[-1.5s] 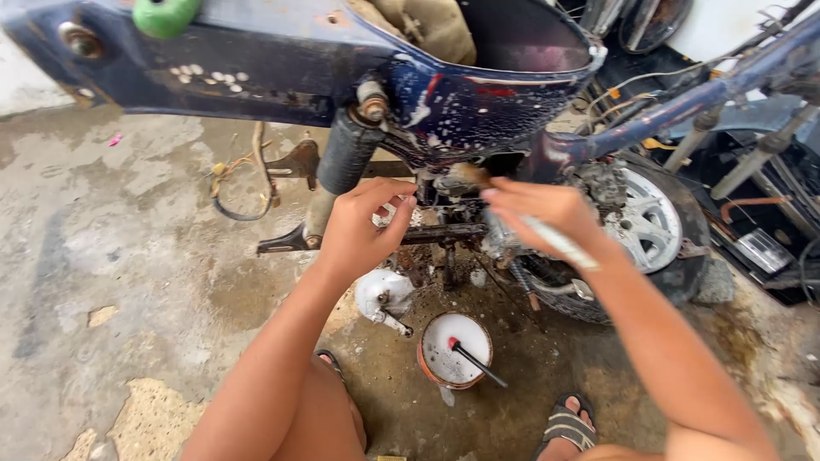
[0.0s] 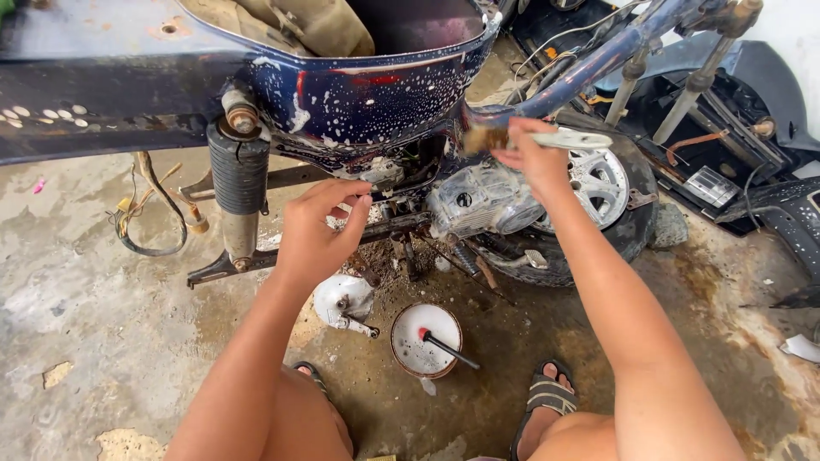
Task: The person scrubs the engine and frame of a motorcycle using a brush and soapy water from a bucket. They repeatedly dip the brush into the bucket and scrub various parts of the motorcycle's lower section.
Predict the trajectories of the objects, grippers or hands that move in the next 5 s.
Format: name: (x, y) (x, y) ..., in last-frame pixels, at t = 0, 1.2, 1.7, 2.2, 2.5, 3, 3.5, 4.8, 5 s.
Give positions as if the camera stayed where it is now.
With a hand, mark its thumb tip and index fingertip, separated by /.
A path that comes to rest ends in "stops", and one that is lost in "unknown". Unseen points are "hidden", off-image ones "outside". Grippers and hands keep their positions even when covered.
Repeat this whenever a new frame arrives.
paintbrush with pale handle: (536, 138) (543, 156) (480, 195) (435, 227) (513, 179) (539, 152) (467, 133) (535, 144) (559, 130)
left hand: (366, 200)/(373, 189) (279, 187)/(288, 176) (334, 313)/(361, 313) (321, 457)/(395, 423) (282, 455)/(354, 414) (222, 265)/(191, 276) (331, 219)/(324, 233) (342, 224)/(348, 211) (334, 225)/(341, 214)
right hand: (510, 129)/(507, 121) (513, 132)/(508, 135) (454, 173)/(458, 168) (413, 208)/(419, 203) (494, 154)/(489, 150) (513, 120)/(506, 120) (438, 104)/(436, 94) (510, 116)/(510, 106) (529, 101)/(532, 87)

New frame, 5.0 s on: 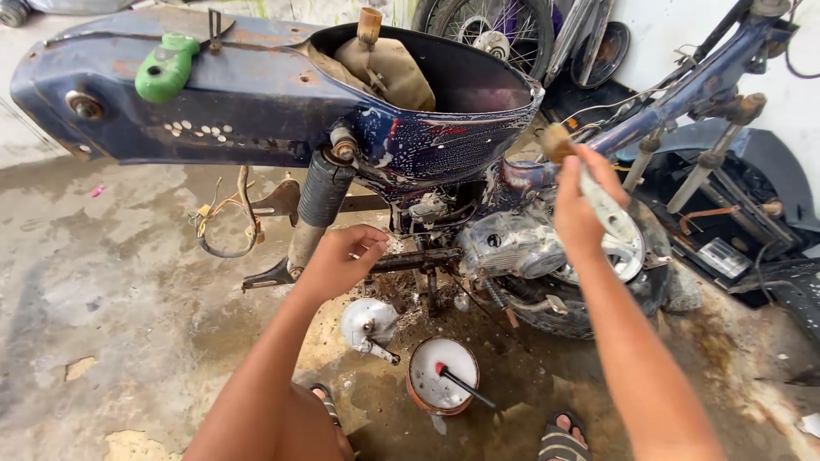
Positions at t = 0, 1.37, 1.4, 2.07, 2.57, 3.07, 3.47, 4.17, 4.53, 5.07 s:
paintbrush with pale handle: (587, 183) (420, 281) (422, 279) (452, 258) (452, 259) (461, 251) (469, 248) (450, 353) (454, 372) (456, 270)
left hand: (381, 245)/(387, 236) (358, 318)/(374, 290) (358, 318)/(375, 292) (353, 342)/(381, 312) (350, 341)/(374, 310) (349, 343)/(373, 313) (351, 345)/(372, 316) (338, 355)/(359, 332) (341, 357)/(362, 337) (346, 343)/(369, 319)
right hand: (562, 157)/(566, 147) (408, 253)/(408, 254) (412, 252)/(411, 253) (446, 233)/(436, 229) (442, 240)/(433, 236) (448, 235)/(437, 229) (455, 228)/(444, 225) (437, 347)/(431, 352) (444, 366)/(439, 371) (447, 252)/(437, 248)

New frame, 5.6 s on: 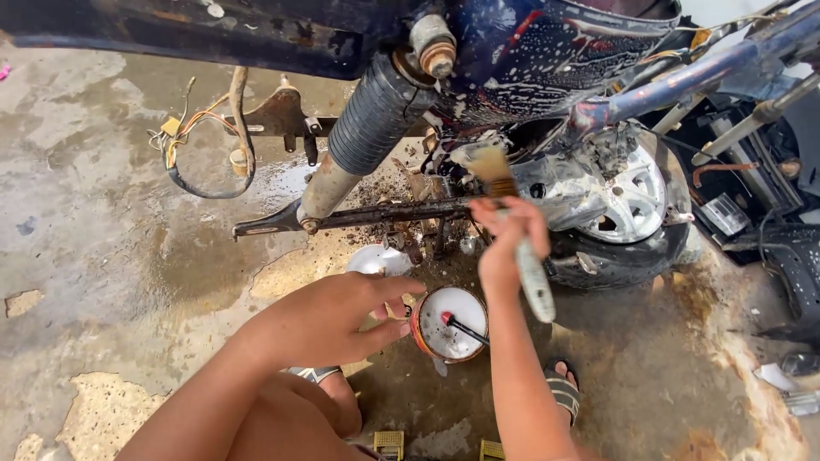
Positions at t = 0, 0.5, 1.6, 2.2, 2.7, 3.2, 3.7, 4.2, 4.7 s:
paintbrush with pale handle: (515, 233) (518, 239) (468, 242) (507, 238) (507, 237) (515, 238) (502, 237) (500, 243) (494, 241)
left hand: (405, 326)/(425, 289) (403, 320)/(423, 281) (407, 240)/(419, 205) (401, 236)/(412, 205) stops
right hand: (499, 214)/(489, 210) (504, 219)/(491, 211) (482, 219)/(471, 210) (497, 218)/(489, 210) (497, 219)/(488, 213) (504, 214)/(495, 206) (494, 215)/(483, 206) stops

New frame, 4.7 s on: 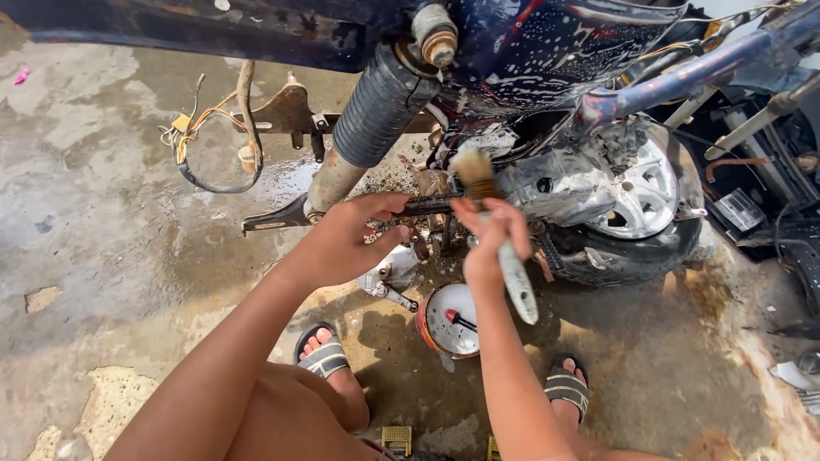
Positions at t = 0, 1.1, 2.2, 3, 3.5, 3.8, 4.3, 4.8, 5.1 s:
paintbrush with pale handle: (498, 237) (511, 236) (486, 236) (484, 239) (525, 234) (488, 238) (464, 244) (512, 239) (536, 227)
right hand: (499, 211)/(484, 203) (507, 209)/(490, 200) (486, 212)/(472, 204) (491, 215)/(481, 211) (519, 210)/(505, 200) (488, 212)/(474, 206) (464, 219)/(451, 216) (513, 213)/(498, 206) (530, 199)/(515, 195)

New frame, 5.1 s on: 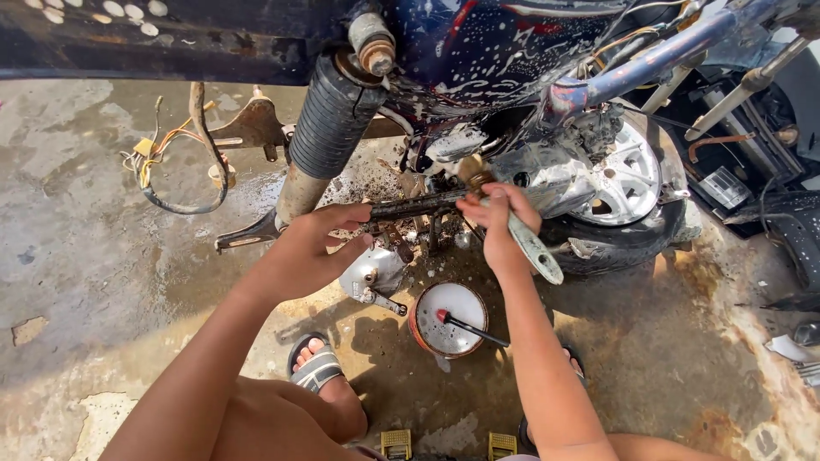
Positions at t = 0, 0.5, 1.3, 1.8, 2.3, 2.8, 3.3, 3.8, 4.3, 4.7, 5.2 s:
paintbrush with pale handle: (510, 220) (504, 214) (527, 206) (517, 215) (464, 303) (482, 290) (487, 206) (506, 174) (471, 221) (447, 218) (454, 223)
left hand: (364, 241)/(375, 214) (379, 244)/(391, 217) (373, 247)/(387, 217) (376, 250)/(391, 221) (357, 257)/(369, 231) (361, 265)/(377, 239) (381, 265)/(398, 236) (379, 262)/(396, 233) (383, 262)/(398, 233) (383, 262)/(396, 234) (375, 263)/(392, 236)
right hand: (502, 192)/(487, 189) (495, 185)/(482, 183) (503, 186)/(487, 187) (499, 186)/(483, 184) (448, 307)/(447, 303) (462, 288)/(458, 280) (473, 178)/(471, 165) (490, 158)/(489, 153) (449, 193)/(442, 176) (438, 195)/(430, 182) (444, 203)/(435, 194)

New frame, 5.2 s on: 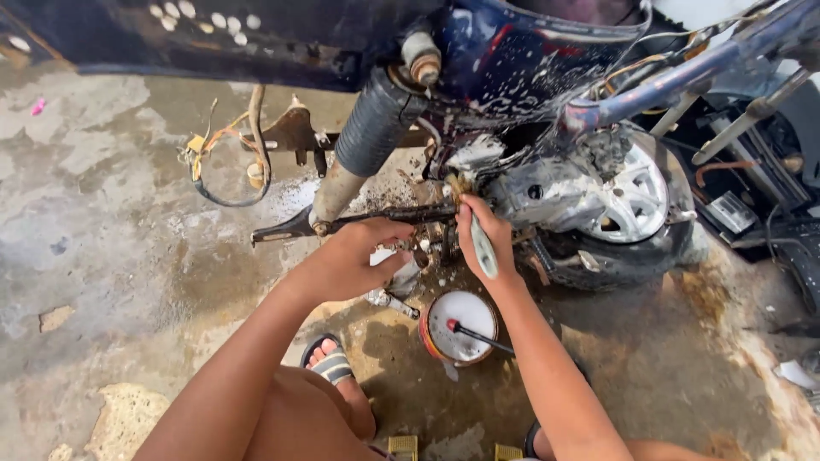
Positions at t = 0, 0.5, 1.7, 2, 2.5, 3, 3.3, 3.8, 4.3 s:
paintbrush with pale handle: (474, 227) (469, 237) (542, 169) (486, 212) (534, 193) (546, 178) (564, 164) (654, 163) (583, 169)
left hand: (401, 257)/(417, 234) (417, 248)/(426, 224) (443, 218)/(445, 196) (420, 208)/(418, 188) (420, 210)/(422, 189) (430, 209)/(432, 187) (431, 208)/(430, 186) (467, 212)/(474, 190) (492, 187)/(493, 167)
right hand: (465, 207)/(456, 199) (458, 214)/(454, 203) (525, 145)/(503, 145) (462, 192)/(451, 192) (504, 170)/(487, 172) (538, 154)/(517, 151) (553, 144)/(534, 140) (633, 134)/(627, 118) (565, 135)/(544, 132)

